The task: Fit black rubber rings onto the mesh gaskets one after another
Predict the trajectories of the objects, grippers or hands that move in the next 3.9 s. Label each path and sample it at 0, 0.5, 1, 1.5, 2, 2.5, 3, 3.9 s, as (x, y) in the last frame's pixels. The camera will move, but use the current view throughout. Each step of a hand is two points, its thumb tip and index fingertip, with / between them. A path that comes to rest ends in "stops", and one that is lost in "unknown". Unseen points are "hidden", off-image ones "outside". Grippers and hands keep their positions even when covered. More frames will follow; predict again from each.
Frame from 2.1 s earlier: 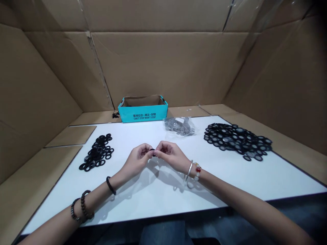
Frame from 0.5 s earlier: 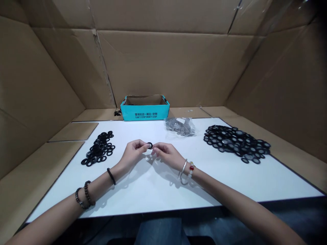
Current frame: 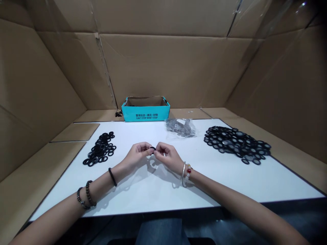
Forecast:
black rubber ring with mesh: (153, 150) (152, 147) (154, 150) (155, 152) (154, 150) (154, 151) (155, 152) (155, 156)
left hand: (156, 150)/(153, 152) (153, 148)/(151, 151) (154, 152)/(152, 152) (156, 156)/(154, 153) (153, 151)/(154, 154) (151, 147)/(153, 153) (154, 152)/(154, 155) (157, 156)/(155, 159)
right hand: (155, 152)/(160, 156) (154, 149)/(158, 154) (157, 150)/(156, 153) (156, 152)/(157, 155) (156, 152)/(156, 154) (155, 156)/(152, 146) (156, 156)/(153, 150) (156, 160)/(155, 151)

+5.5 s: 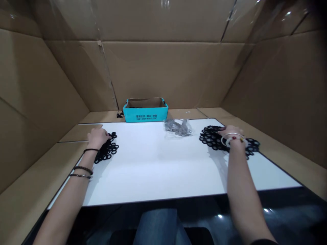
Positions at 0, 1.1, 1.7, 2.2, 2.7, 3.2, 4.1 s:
black rubber ring: hidden (141, 138) (139, 139) (146, 140) (153, 146) stops
round metal mesh disc: hidden hidden hidden (160, 140) (154, 146) stops
left hand: (112, 137)/(108, 137) (139, 139)/(141, 139) (138, 140)/(139, 141) (145, 141)/(146, 142) (154, 146)/(152, 148) stops
right hand: (218, 131)/(220, 131) (218, 124)/(223, 123) (181, 131)/(179, 134) (163, 139)/(163, 140) (153, 145)/(154, 145) (152, 147)/(154, 147) (155, 146)/(156, 149)

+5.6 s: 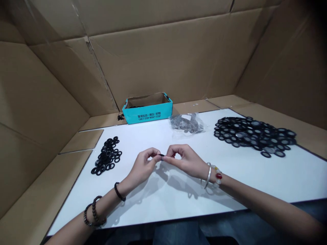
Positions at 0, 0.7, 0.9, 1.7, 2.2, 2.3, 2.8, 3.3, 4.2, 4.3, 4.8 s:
left hand: (163, 155)/(162, 159) (164, 157)/(163, 159) (166, 159)/(164, 162) (166, 163)/(163, 160) (165, 159)/(164, 162) (167, 161)/(165, 165) (165, 160)/(164, 162) (165, 159)/(164, 162) (163, 159)/(164, 163) (163, 159)/(163, 163) (165, 160)/(163, 166)
right hand: (163, 158)/(169, 163) (164, 156)/(167, 164) (166, 159)/(172, 169) (168, 156)/(169, 167) (165, 159)/(166, 169) (167, 161)/(170, 172) (167, 159)/(169, 169) (165, 159)/(168, 168) (162, 157)/(165, 166) (162, 158)/(164, 165) (161, 165)/(161, 155)

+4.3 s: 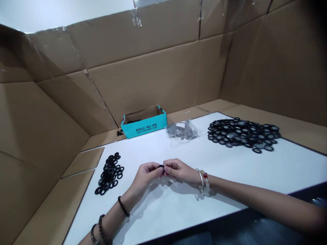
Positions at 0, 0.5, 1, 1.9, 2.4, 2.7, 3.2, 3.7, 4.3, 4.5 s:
left hand: (164, 169)/(165, 173) (165, 169)/(164, 176) (164, 171)/(162, 175) (162, 168)/(162, 166) (163, 173)/(163, 176) (160, 167)/(160, 165) (115, 157)/(117, 157) (117, 153)/(116, 153) (145, 151)/(148, 154) (146, 152)/(149, 155)
right hand: (162, 168)/(165, 175) (163, 175)/(162, 166) (163, 179)/(158, 167) (161, 172)/(159, 168) (161, 179)/(160, 170) (166, 164)/(162, 160) (229, 127)/(225, 125) (186, 135)/(185, 137) (186, 135)/(185, 137) (184, 134)/(184, 134)

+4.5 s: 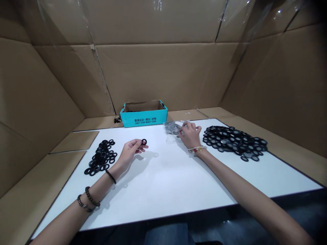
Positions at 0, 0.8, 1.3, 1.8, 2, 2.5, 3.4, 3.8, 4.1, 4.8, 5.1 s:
black rubber ring: (144, 142) (153, 152) (155, 153) (155, 154) (157, 155) stops
left hand: (143, 141)/(145, 144) (153, 151)/(153, 155) (157, 154)/(154, 155) (154, 154)/(154, 155) (155, 156)/(155, 157) (157, 158)/(156, 158) (155, 160)/(156, 163) (156, 159)/(156, 163) (157, 156)/(155, 159) (161, 157)/(160, 159) (162, 159)/(158, 160)
right hand: (181, 131)/(181, 131) (156, 152)/(158, 152) (156, 151)/(157, 154) (157, 155)/(158, 157) (158, 156)/(159, 160) (156, 160)/(160, 160) (154, 159)/(161, 162) (157, 158)/(162, 163) (155, 159)/(161, 164) (159, 156)/(161, 163) (159, 158)/(163, 166)

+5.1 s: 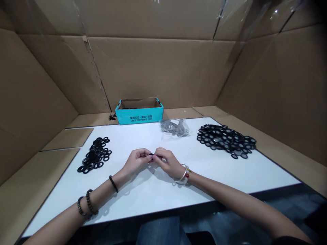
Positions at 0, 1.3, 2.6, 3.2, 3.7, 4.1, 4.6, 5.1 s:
left hand: (155, 157)/(152, 158) (153, 160)/(151, 160) (156, 161)/(157, 157) (153, 161)/(157, 153) (154, 158)/(151, 162) (156, 159)/(153, 163) (154, 157)/(152, 161) (153, 155)/(151, 161)
right hand: (153, 156)/(157, 164) (155, 158)/(156, 167) (157, 161)/(162, 166) (157, 163)/(155, 152) (155, 160)/(156, 153) (155, 159)/(155, 153) (156, 158)/(154, 151) (154, 161)/(155, 153)

